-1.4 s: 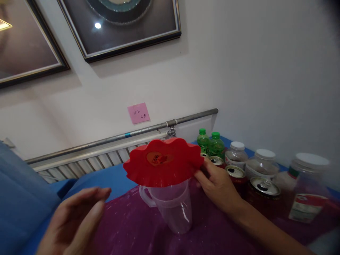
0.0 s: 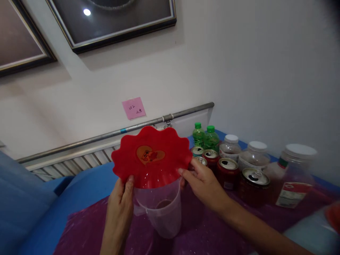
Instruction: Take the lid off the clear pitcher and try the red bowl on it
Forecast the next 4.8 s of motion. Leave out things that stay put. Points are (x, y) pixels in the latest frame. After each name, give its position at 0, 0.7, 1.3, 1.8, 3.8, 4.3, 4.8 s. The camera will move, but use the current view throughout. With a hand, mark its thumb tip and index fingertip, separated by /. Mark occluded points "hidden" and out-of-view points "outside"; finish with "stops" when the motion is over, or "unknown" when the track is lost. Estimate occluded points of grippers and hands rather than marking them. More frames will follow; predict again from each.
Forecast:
red scalloped plastic bowl: (152, 157) (142, 180) (145, 172) (143, 172) (212, 250) stops
red drink can with yellow lettering: (199, 164) (199, 164) (199, 164) hidden (195, 170) (201, 170) (207, 215)
left hand: (133, 173)/(133, 168) (122, 179)/(121, 175) (126, 178)/(124, 177) (124, 184)/(122, 178) unknown
right hand: (179, 168)/(177, 167) (183, 170)/(173, 166) (182, 169)/(172, 168) (186, 167)/(180, 168) (193, 172)/(191, 163) (198, 171)/(190, 148) (207, 211)/(202, 171)

